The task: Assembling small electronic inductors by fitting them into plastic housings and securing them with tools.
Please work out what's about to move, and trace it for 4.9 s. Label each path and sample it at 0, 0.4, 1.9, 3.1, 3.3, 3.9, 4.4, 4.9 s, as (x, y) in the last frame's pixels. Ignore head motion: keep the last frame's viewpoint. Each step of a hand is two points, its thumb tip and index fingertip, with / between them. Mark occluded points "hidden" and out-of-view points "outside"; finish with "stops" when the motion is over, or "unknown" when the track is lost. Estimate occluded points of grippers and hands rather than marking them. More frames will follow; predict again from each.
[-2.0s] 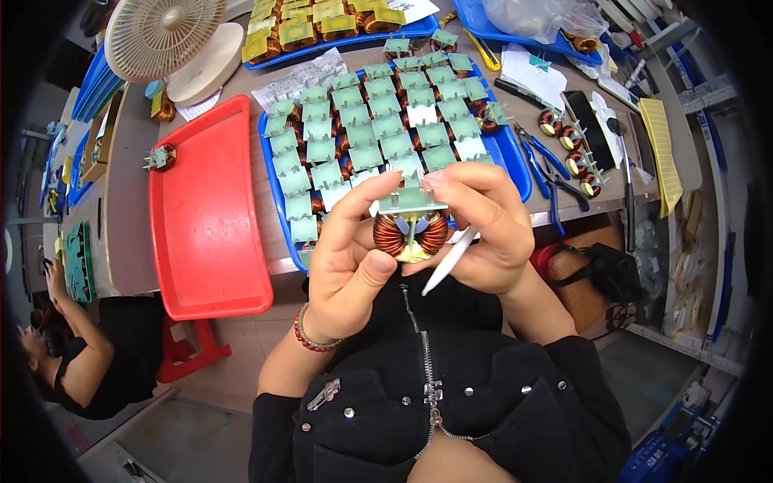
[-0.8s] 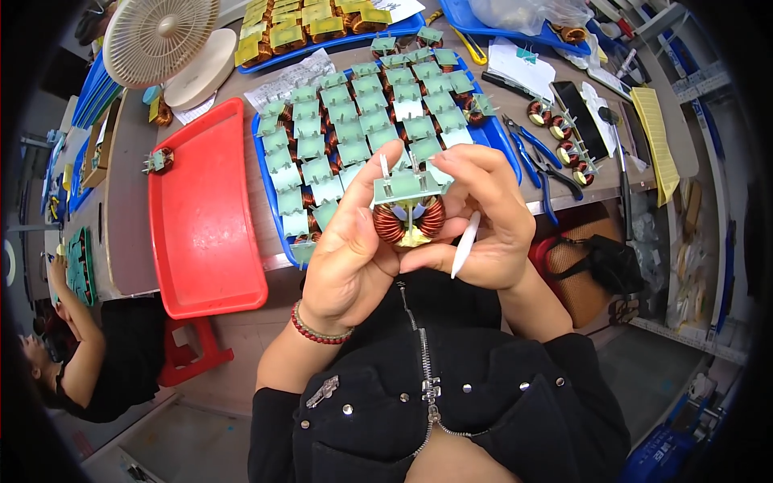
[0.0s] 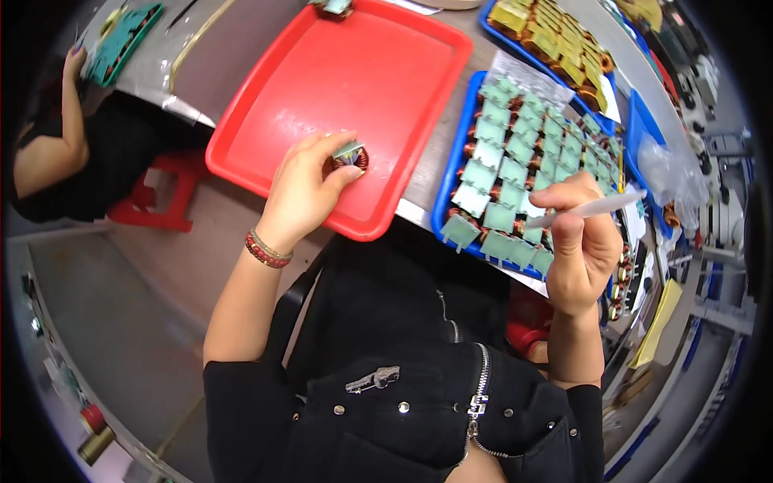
copper coil inductor with green base: (349, 157) (349, 162) hidden (359, 159) (367, 152) stops
white pointed plastic stick: (588, 209) (425, 170) hidden (333, 144) (346, 138) (355, 139) stops
small mallet with black handle: hidden hidden hidden hidden (668, 339) (425, 151) (472, 136) (458, 126)
left hand: (350, 172)/(350, 136) (355, 183)/(353, 115) (306, 143)/(311, 134) (354, 148)/(351, 150) (361, 142)/(356, 144) (368, 151)/(363, 140) (369, 152)/(362, 145) (365, 149)/(361, 138)
right hand: (547, 218)/(534, 200) (404, 175)/(401, 164) (332, 165)/(314, 155) (683, 336)/(681, 330) (699, 312)/(697, 293) (497, 193)/(493, 169) (522, 201)/(511, 161) (518, 184)/(510, 151)

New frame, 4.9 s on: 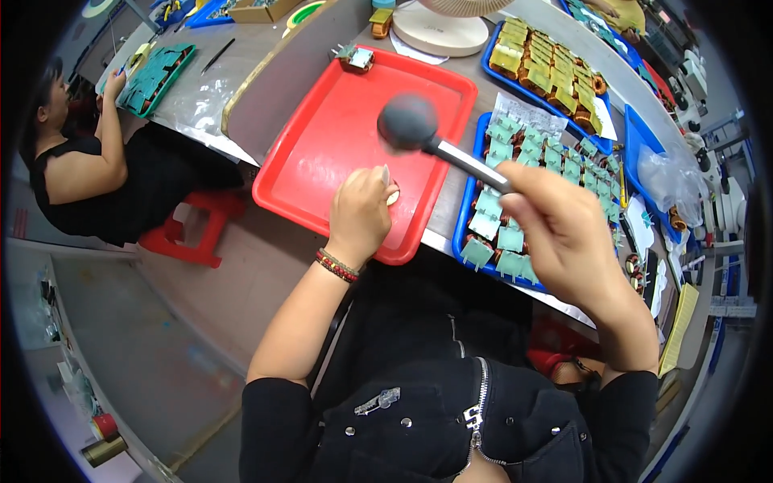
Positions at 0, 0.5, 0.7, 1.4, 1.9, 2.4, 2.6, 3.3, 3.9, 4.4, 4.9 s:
copper coil inductor with green base: (391, 192) (392, 193) (393, 192) (389, 194) (383, 191) (532, 264) (576, 280) (606, 286) (600, 311) (603, 308) (599, 303)
white pointed plastic stick: (385, 178) (386, 178) (385, 177) (371, 174) (410, 141) (565, 278) (601, 310) (621, 318) (609, 339) (629, 329) (624, 375)
small mallet with black handle: (465, 163) (445, 170) (439, 170) (393, 116) (405, 141) stops
left hand: (391, 187)/(387, 178) (393, 189)/(387, 180) (392, 184)/(385, 183) (387, 184)/(383, 181) (390, 206)/(379, 168) (506, 273)/(603, 181) (550, 303)/(608, 199) (587, 328)/(620, 262) (579, 325)/(596, 236) (604, 302)/(605, 267) (604, 295)/(601, 247)
right hand: (512, 203)/(504, 178) (498, 200)/(482, 172) (494, 192)/(478, 161) (395, 153)/(387, 123) (406, 151)/(407, 147) (511, 294)/(546, 227) (544, 314)/(588, 254) (579, 316)/(624, 273) (580, 344)/(614, 296) (614, 328)/(615, 290) (607, 387)/(622, 363)

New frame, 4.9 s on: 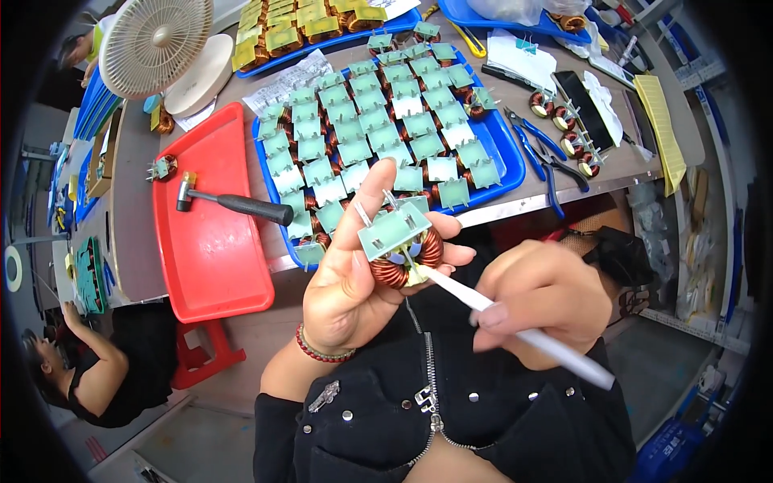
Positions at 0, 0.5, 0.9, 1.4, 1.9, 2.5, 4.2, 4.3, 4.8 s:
copper coil inductor with green base: (401, 245) (400, 258) (410, 259) (403, 262) (416, 258) (407, 259) (491, 40) (480, 43) (478, 44)
white pointed plastic stick: (513, 326) (506, 354) (505, 340) (510, 344) (513, 330) (502, 350) (506, 40) (496, 39) (505, 44)
left hand: (348, 260)/(384, 161) (366, 297)/(384, 178) (401, 299)/(417, 198) (385, 302)/(416, 200) (403, 291)/(419, 209) (395, 300)/(411, 197) unknown
right hand: (484, 357)/(488, 315) (439, 345)/(463, 327) (434, 316)/(455, 303) (440, 331)/(467, 317) (435, 308)/(458, 295) (438, 323)/(457, 314) (474, 40)/(489, 26) (468, 44)/(484, 33) (473, 33)/(498, 30)

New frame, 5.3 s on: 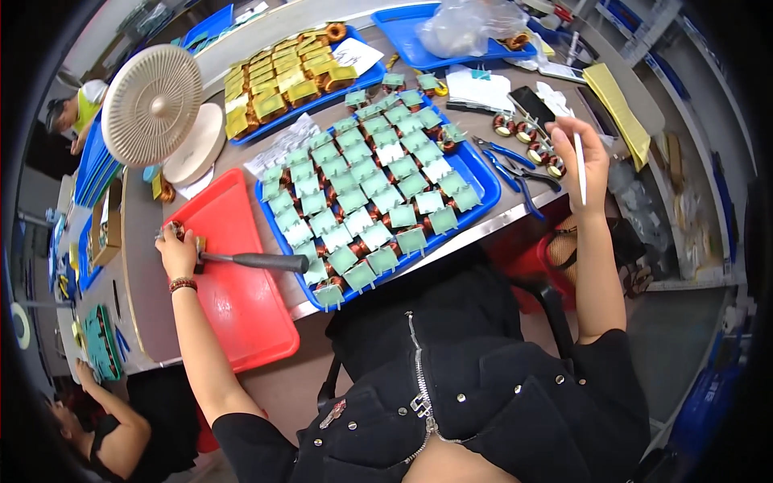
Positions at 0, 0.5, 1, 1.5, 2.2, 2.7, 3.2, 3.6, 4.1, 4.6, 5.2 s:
white pointed plastic stick: (580, 167) (571, 208) (435, 243) (443, 241) (459, 226) (456, 234) (460, 234) (472, 234) (496, 186) (488, 156) (535, 207)
copper coil inductor with green base: (176, 231) (209, 231) (278, 232) (391, 245) (399, 228) (396, 243) (401, 243) (405, 239) (475, 177) (468, 154) (468, 163)
copper coil inductor with green base: hidden hidden (168, 238) (168, 238) (168, 238) (168, 238) (168, 238) (168, 238) (168, 238) (168, 238) (172, 217)
left hand: (183, 232)/(170, 225) (177, 220)/(170, 213) (247, 221)/(238, 179) (344, 234)/(348, 194) (414, 255)/(369, 188) (366, 259)/(373, 187) (375, 263)/(376, 187) (378, 262)/(371, 207) (368, 262)/(335, 209) (179, 247)/(154, 248) (168, 222)/(158, 219)
right hand: (555, 133)/(553, 119) (552, 185)/(556, 176) (399, 273)/(383, 203) (396, 288)/(392, 215) (406, 244)/(406, 206) (413, 280)/(409, 209) (418, 277)/(414, 216) (432, 284)/(427, 200) (464, 187)/(472, 151) (469, 159)/(477, 135) (508, 186)/(512, 158)

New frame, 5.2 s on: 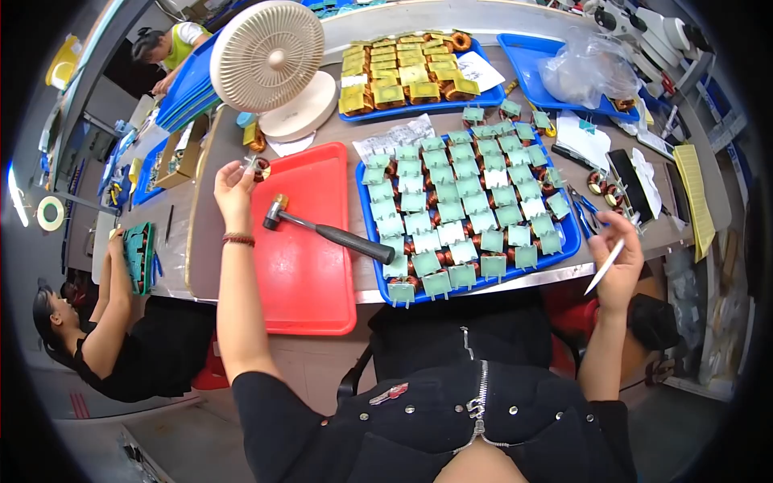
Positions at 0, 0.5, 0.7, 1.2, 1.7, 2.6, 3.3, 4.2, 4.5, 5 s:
white pointed plastic stick: (605, 266) (509, 264) (527, 265) (523, 268) (529, 288) (508, 292) (467, 291) (451, 299) (457, 302) (500, 295)
copper coil inductor with green base: (256, 168) (475, 269) (492, 264) (490, 262) (500, 277) (475, 289) (404, 289) (398, 301) (405, 301) (459, 317)
left hand: (250, 171)/(240, 165) (458, 264)/(445, 208) (490, 281)/(478, 222) (494, 269)/(496, 226) (486, 294)/(472, 217) (463, 319)/(458, 257) (404, 318)/(385, 250) (359, 316)/(404, 255) (368, 308)/(393, 242) (421, 318)/(449, 269)
right hand: (588, 239)/(598, 214) (464, 298)/(475, 237) (482, 286)/(497, 238) (497, 268)/(499, 242) (484, 325)/(499, 245) (466, 335)/(472, 256) (410, 311)/(400, 283) (401, 348)/(406, 272) (409, 341)/(417, 272) (506, 298)/(503, 262)

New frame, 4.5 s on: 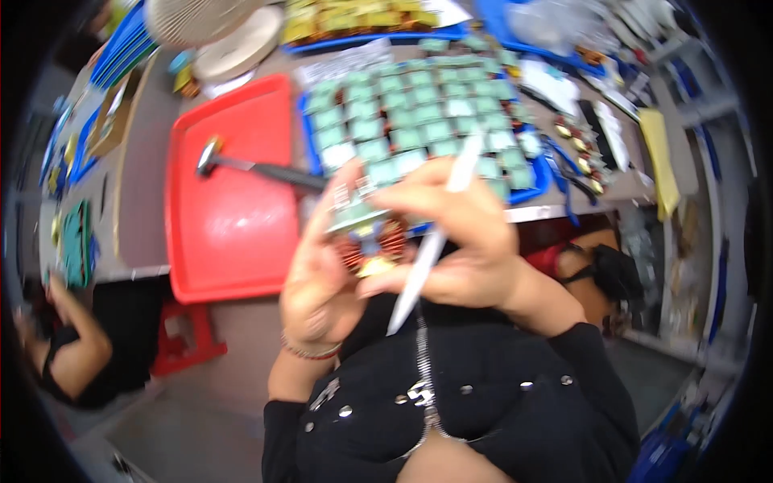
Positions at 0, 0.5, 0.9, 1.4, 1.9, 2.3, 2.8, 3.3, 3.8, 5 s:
white pointed plastic stick: (435, 235) (473, 232) (451, 217) (457, 227) (463, 186) (458, 182) (446, 180) (444, 237) (443, 215) (442, 207)
copper coil inductor with green base: (367, 238) (425, 257) (399, 255) (438, 224) (444, 231) (442, 240) (437, 239) (433, 230) (433, 228) (434, 235)
blue-handled flush cutters: (556, 161) (556, 161) (556, 161) (560, 133) (528, 252) (518, 227) (531, 223) (496, 229) (493, 237) (517, 225)
left hand: (321, 249)/(345, 171) (390, 259)/(416, 200) (372, 267)/(389, 190) (389, 248)/(414, 166) (431, 275)/(416, 191) (442, 280)/(408, 202) (438, 288)/(411, 211) (422, 261)/(405, 184) (430, 280)/(399, 196) (441, 292)/(389, 206)
right hand: (375, 292)/(382, 197) (479, 237)/(477, 193) (547, 178)/(561, 139) (565, 152)/(572, 128) (546, 251)/(555, 204) (534, 232)/(529, 176) (563, 228)/(523, 176) (537, 239)/(518, 188) (524, 245)/(519, 192) (541, 219)/(542, 169)

